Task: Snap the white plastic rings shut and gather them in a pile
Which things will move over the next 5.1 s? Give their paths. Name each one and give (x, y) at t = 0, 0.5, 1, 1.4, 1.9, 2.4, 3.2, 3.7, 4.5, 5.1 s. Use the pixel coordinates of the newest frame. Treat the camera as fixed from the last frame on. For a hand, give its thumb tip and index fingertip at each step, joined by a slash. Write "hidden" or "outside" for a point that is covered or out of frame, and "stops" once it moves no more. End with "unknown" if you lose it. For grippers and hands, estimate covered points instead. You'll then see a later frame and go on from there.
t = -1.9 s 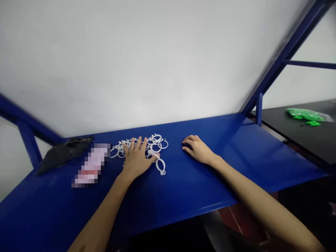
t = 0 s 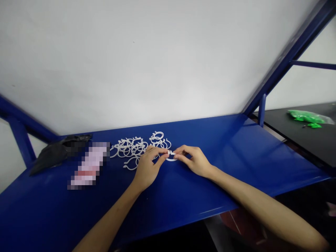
white plastic ring: (171, 156) (174, 158) (182, 150) (203, 138) stops
white plastic ring: hidden hidden hidden hidden hidden (176, 158) (172, 157) (173, 160) (174, 163) (200, 136)
left hand: (166, 153)/(168, 153) (167, 154)/(169, 157) (166, 153)/(167, 148) (159, 152)/(161, 150) (161, 155)/(162, 155) (174, 164)/(177, 164) (169, 155)/(169, 153) (170, 157)/(172, 156) (170, 161)/(172, 165) (165, 154)/(167, 155)
right hand: (175, 156)/(174, 154) (174, 157)/(175, 160) (179, 149)/(178, 151) (198, 137)/(198, 134) (185, 154)/(182, 148) (178, 155)/(179, 155) (177, 156)/(176, 154) (176, 156)/(175, 159) (178, 160)/(175, 164) (199, 134)/(197, 135)

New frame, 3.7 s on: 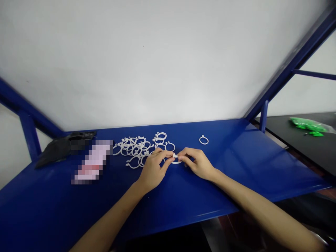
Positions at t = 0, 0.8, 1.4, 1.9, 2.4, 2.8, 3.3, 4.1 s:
white plastic ring: (176, 160) (176, 163) (203, 139) stops
white plastic ring: (170, 147) (170, 147) (170, 147) (170, 147) (177, 151) (175, 151) (173, 153) (174, 157)
left hand: (172, 157)/(175, 156) (172, 161)/(175, 165) (167, 154)/(169, 155) (170, 156)/(172, 157) (171, 153)/(168, 160) (163, 152)/(169, 147) (166, 151)/(168, 148) (172, 155)/(175, 154)
right hand: (179, 156)/(178, 159) (180, 160)/(177, 164) (202, 136)/(200, 138) (185, 151)/(180, 143) (181, 155)/(181, 154) (179, 157)/(179, 155) (179, 158)/(177, 149) (179, 158)/(178, 159)

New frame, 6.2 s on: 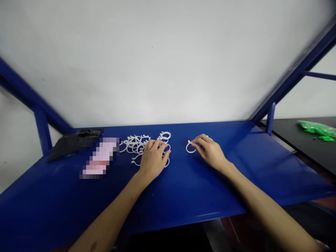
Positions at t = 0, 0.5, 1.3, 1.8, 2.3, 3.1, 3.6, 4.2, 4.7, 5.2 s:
white plastic ring: (191, 147) (206, 141) (207, 142) (207, 144) (207, 144) (207, 144) hidden hidden hidden hidden
white plastic ring: hidden hidden (178, 150) (181, 150) (179, 155) (179, 161) (199, 141) (207, 143) hidden hidden
white plastic ring: hidden hidden hidden hidden hidden hidden hidden hidden (170, 143) (182, 153)
left hand: (170, 150)/(171, 145) (167, 151)/(167, 152) (174, 152)/(176, 155) (177, 151)/(178, 144) (176, 152)/(180, 151) (176, 157)/(181, 158) (173, 149)/(172, 143) (172, 150)/(170, 140) (169, 147)/(170, 147) (178, 153)/(181, 152)
right hand: (193, 145)/(191, 145) (208, 137)/(208, 137) (193, 145)/(192, 145) (186, 149)/(186, 147) (186, 157)/(182, 157) (185, 161)/(180, 163) (201, 138)/(198, 139) (208, 136)/(210, 133) (199, 141)/(198, 136) (190, 147)/(185, 145)

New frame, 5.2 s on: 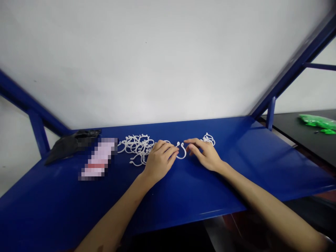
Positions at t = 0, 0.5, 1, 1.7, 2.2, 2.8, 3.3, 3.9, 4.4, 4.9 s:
white plastic ring: (181, 151) (180, 150) (179, 150) (181, 152) (205, 137) hidden hidden hidden hidden hidden
white plastic ring: hidden hidden hidden hidden hidden (169, 147) (181, 152) (181, 151) (179, 156) (180, 153)
left hand: (177, 151)/(179, 150) (175, 150)/(177, 150) (173, 148)/(175, 144) (177, 152)/(179, 149) (169, 151)/(169, 149) (168, 151)/(169, 153) (175, 156)/(180, 159) (173, 149)/(174, 149) (174, 153)/(176, 154) (176, 154)/(178, 153)
right hand: (189, 145)/(184, 143) (184, 150)/(185, 148) (184, 149)/(183, 142) (185, 153)/(180, 152) (207, 133)/(206, 135) (198, 135)/(196, 135) (185, 149)/(181, 145) (185, 148)/(183, 145) (184, 156)/(181, 156) (184, 154)/(182, 155)

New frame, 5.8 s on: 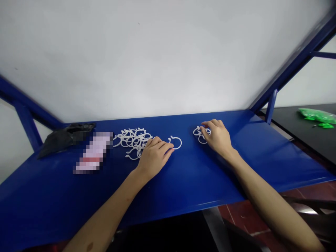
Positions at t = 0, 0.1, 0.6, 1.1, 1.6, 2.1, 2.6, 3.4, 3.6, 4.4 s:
white plastic ring: (175, 143) (177, 144) (178, 145) (176, 152) (181, 149) (208, 126) hidden hidden hidden hidden
white plastic ring: hidden hidden hidden hidden hidden hidden (161, 132) (176, 149) (176, 152) (214, 126)
left hand: (172, 149)/(174, 148) (174, 150)/(176, 148) (174, 148)/(174, 147) (172, 148)/(172, 149) (172, 148)/(173, 144) (150, 140)/(149, 140) (159, 138)/(160, 137) (171, 148)/(175, 141) (172, 151)/(178, 140) (152, 141)/(154, 138)
right hand: (201, 126)/(201, 125) (196, 130)/(195, 127) (182, 144)/(180, 141) (181, 151)/(179, 153) (183, 147)/(180, 148) (210, 124)/(209, 124) (209, 122)/(208, 122) (180, 151)/(178, 149) (181, 152)/(177, 152) (217, 124)/(213, 123)

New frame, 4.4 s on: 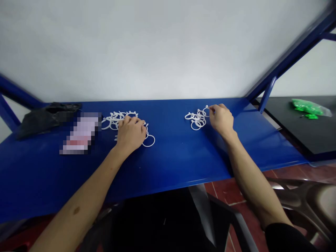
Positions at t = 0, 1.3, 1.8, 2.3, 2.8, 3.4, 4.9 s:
white plastic ring: (208, 112) (200, 112) (200, 112) hidden hidden hidden hidden
white plastic ring: hidden (163, 130) (165, 136) (179, 119) (196, 112) hidden hidden
white plastic ring: hidden hidden hidden hidden (146, 136) (156, 130) (183, 118)
white plastic ring: (149, 141) (149, 141) (149, 141) (149, 141) (149, 141) (149, 141) (160, 145)
left hand: (144, 125)/(146, 122) (158, 124)/(161, 124) (162, 132)/(163, 136) (149, 129)/(156, 123) (147, 130)/(149, 131) (153, 124)/(155, 123) (161, 134)/(165, 123)
right hand: (211, 110)/(208, 109) (169, 134)/(167, 128) (172, 136)/(168, 137) (181, 117)/(177, 117) (196, 108)/(197, 108) (172, 129)/(170, 120) (186, 114)/(183, 116)

